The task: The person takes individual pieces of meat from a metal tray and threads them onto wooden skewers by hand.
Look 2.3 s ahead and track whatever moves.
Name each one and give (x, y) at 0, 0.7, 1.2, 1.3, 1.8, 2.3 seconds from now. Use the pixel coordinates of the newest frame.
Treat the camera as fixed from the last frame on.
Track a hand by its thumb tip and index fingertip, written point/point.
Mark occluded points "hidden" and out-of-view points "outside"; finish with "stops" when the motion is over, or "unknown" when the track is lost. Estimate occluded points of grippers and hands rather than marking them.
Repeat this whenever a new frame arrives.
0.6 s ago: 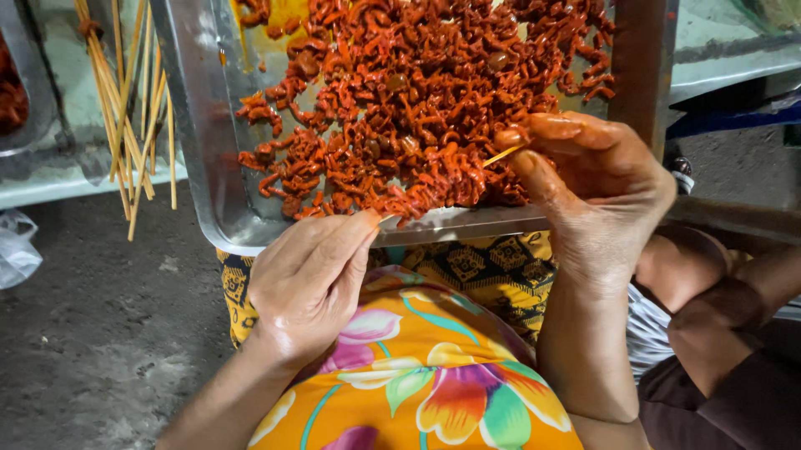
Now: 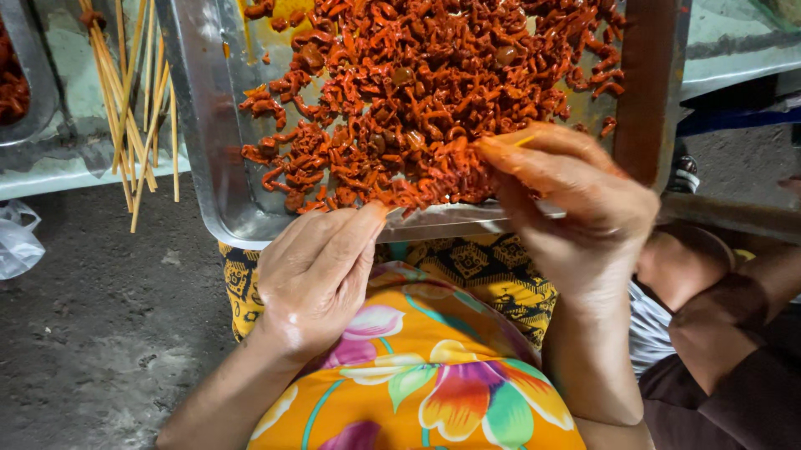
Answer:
wooden skewer loaded with red meat: (448, 175) (389, 144) (373, 137) (369, 136) (375, 141) (420, 171)
small piece of red meat: hidden hidden (469, 159) (480, 164) (496, 153) (504, 146)
left hand: (377, 225)/(376, 208) (322, 199)/(317, 189) (313, 200)/(306, 187) (309, 197)/(300, 188) (310, 203)/(302, 194) (344, 217)/(340, 209)
right hand: (495, 168)/(507, 145) (616, 158)/(625, 129) (486, 171)/(484, 154) (503, 173)/(504, 151) (527, 166)/(522, 148) (535, 145)/(536, 120)

